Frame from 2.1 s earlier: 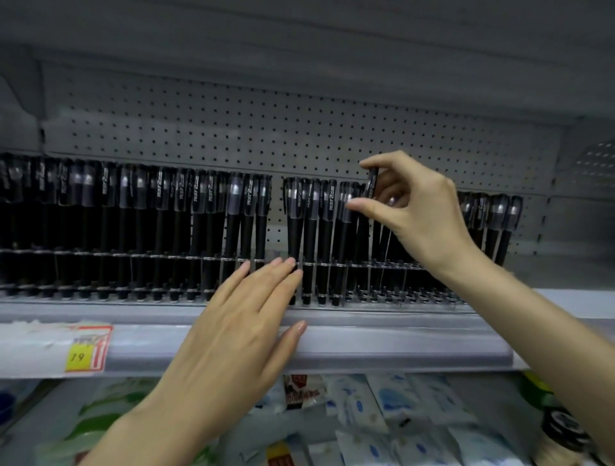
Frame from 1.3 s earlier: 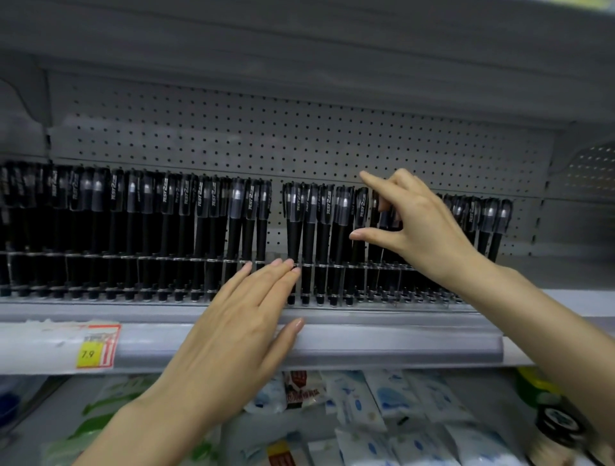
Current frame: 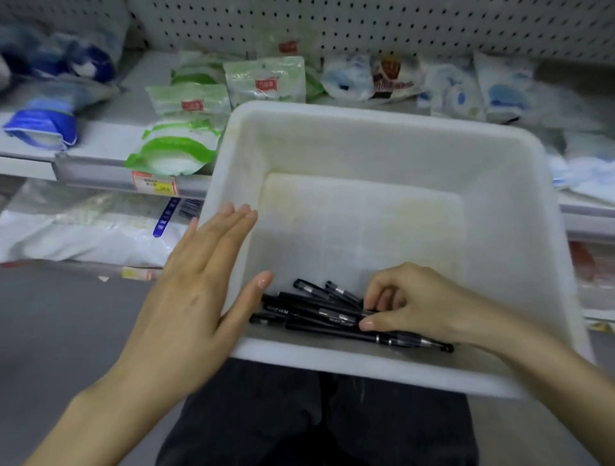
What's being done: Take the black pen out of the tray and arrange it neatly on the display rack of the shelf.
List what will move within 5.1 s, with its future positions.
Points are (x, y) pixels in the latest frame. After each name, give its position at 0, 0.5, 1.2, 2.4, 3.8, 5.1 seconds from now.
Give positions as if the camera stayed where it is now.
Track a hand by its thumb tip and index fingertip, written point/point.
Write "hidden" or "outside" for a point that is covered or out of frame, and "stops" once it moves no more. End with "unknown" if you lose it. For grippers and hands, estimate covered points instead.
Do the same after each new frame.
black gel pen: (351, 311) (374, 252) hidden hidden hidden hidden
black gel pen: hidden hidden hidden hidden (380, 312) (393, 246)
left hand: (266, 269)/(258, 209) (288, 259)/(285, 197) unknown
right hand: (352, 329)/(364, 314) (392, 262)/(400, 250) unknown

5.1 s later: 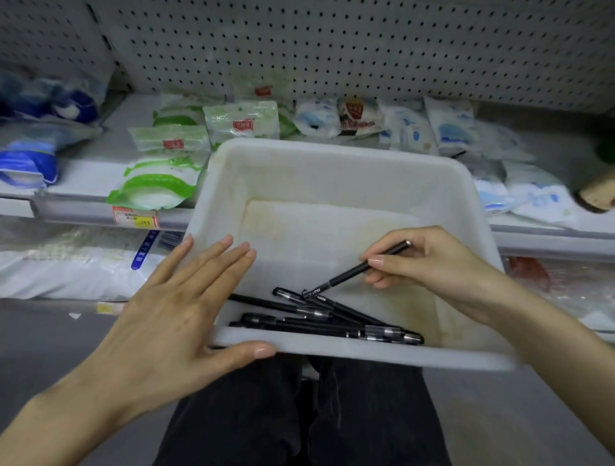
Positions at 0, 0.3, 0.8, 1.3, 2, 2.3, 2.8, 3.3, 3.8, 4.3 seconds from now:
black gel pen: (357, 269) (358, 215) (465, 147) hidden outside outside outside hidden hidden hidden
left hand: (277, 333)/(255, 259) (303, 267)/(297, 182) (507, 80)/outside outside outside outside outside (276, 262)/(272, 205) (265, 283)/(260, 239) (261, 280)/(256, 240)
right hand: (368, 263)/(361, 264) (405, 227)/(407, 224) (449, 105)/(418, 104) unknown

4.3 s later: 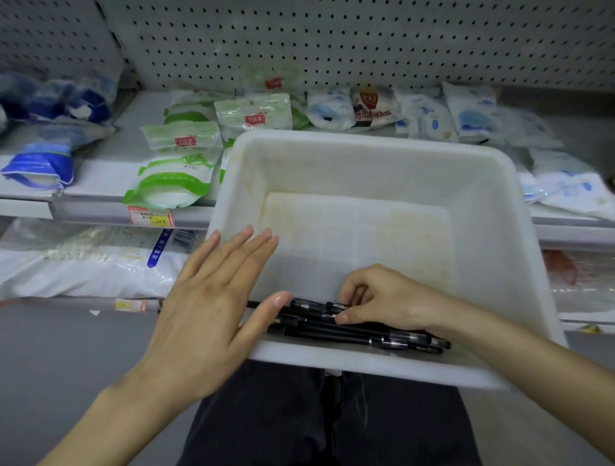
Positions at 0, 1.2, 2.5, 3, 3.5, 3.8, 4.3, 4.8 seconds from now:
black gel pen: (382, 322) hidden outside outside hidden hidden hidden hidden
left hand: (285, 282)/(276, 240) outside outside outside outside (300, 231)/(295, 172) (279, 277)/(271, 242) (281, 274)/(278, 238)

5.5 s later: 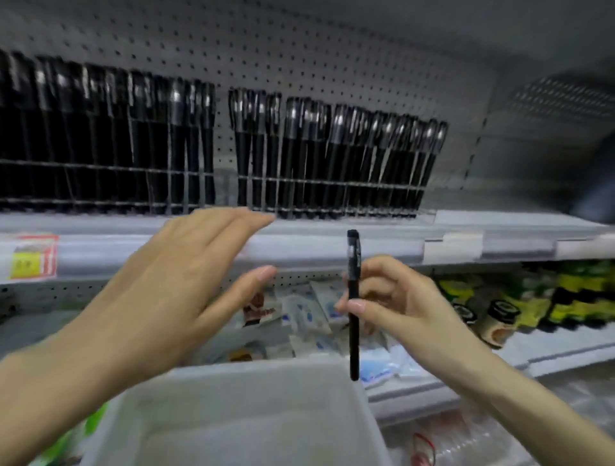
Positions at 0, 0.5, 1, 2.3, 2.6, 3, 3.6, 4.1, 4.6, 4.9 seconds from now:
black gel pen: (354, 305) (436, 97) (382, 131) (358, 155) (358, 155) hidden hidden hidden hidden hidden
black gel pen: hidden hidden hidden hidden hidden hidden outside outside outside (275, 433)
left hand: (274, 265)/(269, 226) (325, 221)/(314, 190) (322, 220)/(311, 191) (320, 219)/(310, 189) (317, 228)/(311, 186) (229, 357)/(230, 292) outside outside outside/(153, 460) (178, 432)/(192, 374)
right hand: (348, 305)/(343, 277) (424, 92)/(470, 16) (368, 119)/(393, 66) (361, 138)/(368, 89) (353, 153)/(361, 95) (248, 319)/(242, 270) outside outside outside (290, 403)/(287, 390)

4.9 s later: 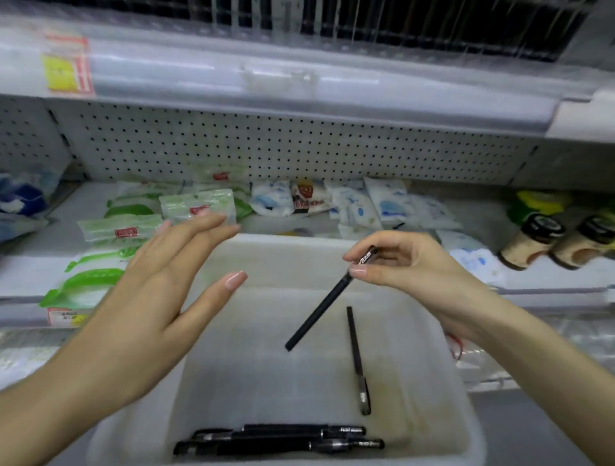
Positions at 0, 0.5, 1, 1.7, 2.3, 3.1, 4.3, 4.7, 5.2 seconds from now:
black gel pen: (332, 298) outside outside outside outside hidden hidden hidden hidden
black gel pen: (357, 360) hidden hidden hidden hidden (360, 356) (359, 289) (533, 71) outside
left hand: (238, 271)/(248, 226) (465, 31)/outside (422, 41)/(404, 5) (422, 56)/(408, 0) (413, 69)/outside (225, 367)/(223, 316) (260, 241)/(274, 215) outside (442, 29)/outside
right hand: (349, 274)/(347, 261) outside outside outside outside (334, 357)/(346, 344) (373, 297)/(376, 287) (589, 61)/(583, 44) outside

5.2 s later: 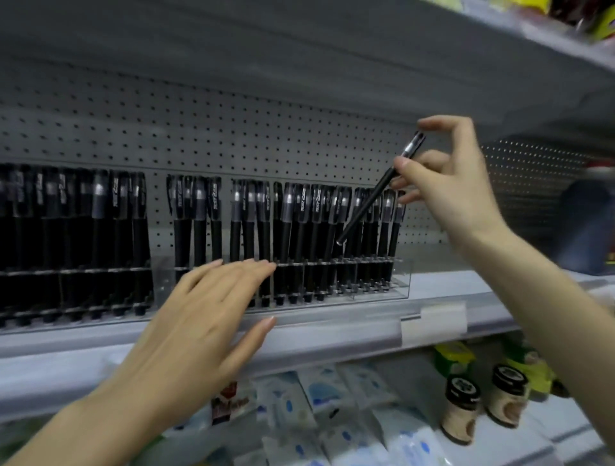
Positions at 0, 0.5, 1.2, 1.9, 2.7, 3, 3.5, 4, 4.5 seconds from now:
black gel pen: (381, 187) (358, 201) (344, 232) (342, 243) hidden hidden hidden hidden hidden
black gel pen: outside outside outside outside outside outside outside outside (339, 431)
left hand: (276, 317)/(274, 270) (280, 311)/(278, 271) (282, 307)/(278, 270) (283, 306)/(280, 266) outside outside outside outside (256, 395)/(239, 292)
right hand: (400, 157)/(418, 123) (360, 171)/(375, 141) (342, 217)/(348, 174) (339, 227)/(341, 178) outside outside outside outside (353, 450)/(364, 440)

